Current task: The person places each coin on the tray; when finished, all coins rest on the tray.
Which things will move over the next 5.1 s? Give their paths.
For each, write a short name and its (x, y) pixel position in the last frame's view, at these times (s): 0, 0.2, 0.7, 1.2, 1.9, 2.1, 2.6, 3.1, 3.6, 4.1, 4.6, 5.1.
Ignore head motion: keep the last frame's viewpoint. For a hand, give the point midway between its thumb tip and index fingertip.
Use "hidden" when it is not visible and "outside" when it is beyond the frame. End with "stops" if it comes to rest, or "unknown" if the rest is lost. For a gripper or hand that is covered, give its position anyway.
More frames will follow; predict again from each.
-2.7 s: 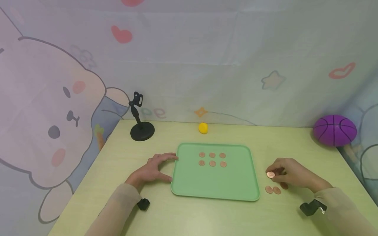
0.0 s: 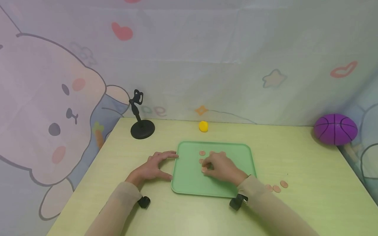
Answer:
right hand: (202, 169) (201, 168) (200, 168) (199, 167) (200, 166) (206, 164) (229, 163) (250, 165) (261, 180) stops

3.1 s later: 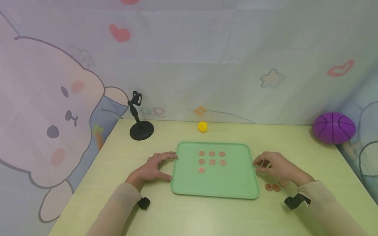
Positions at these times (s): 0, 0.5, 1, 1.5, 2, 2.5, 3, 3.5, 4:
copper coin: (268, 187) (268, 187) (268, 187) (267, 185) (267, 185) (267, 184) (267, 182) (267, 180) (266, 177)
right hand: (249, 164) (260, 179) (261, 181) (262, 182) (261, 182) (261, 181) (261, 179) (260, 178) (261, 175)

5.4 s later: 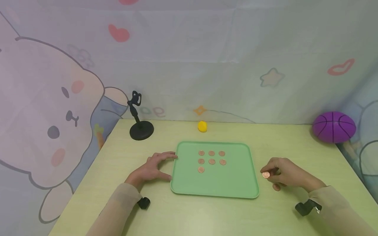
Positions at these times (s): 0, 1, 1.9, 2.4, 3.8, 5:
copper coin: (266, 174) (251, 165) (217, 167) (213, 169) stops
right hand: (257, 172) (245, 164) (214, 166) (210, 168) (209, 168) (242, 161)

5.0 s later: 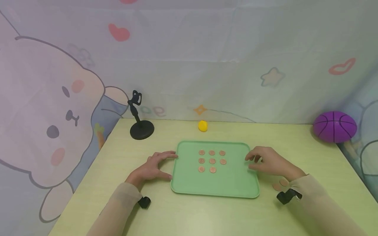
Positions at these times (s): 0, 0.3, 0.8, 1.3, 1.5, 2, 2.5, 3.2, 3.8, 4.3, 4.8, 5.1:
right hand: (243, 160) (256, 163) (272, 174) (275, 177) (274, 177) (274, 179) (274, 178) (275, 178) (276, 176) stops

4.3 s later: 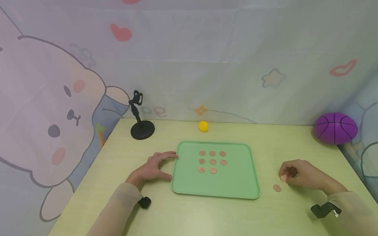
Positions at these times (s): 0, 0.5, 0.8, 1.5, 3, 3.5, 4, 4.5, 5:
copper coin: (283, 178) (284, 177) (283, 178) (268, 170) (226, 171) stops
right hand: (275, 174) (273, 175) (274, 176) (259, 168) (222, 169) (221, 168) (221, 168) (221, 168) (234, 162)

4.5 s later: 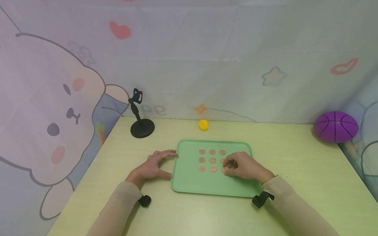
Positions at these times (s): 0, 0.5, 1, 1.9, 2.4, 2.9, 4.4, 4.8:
right hand: (221, 167) (234, 160) (251, 164) (270, 180) stops

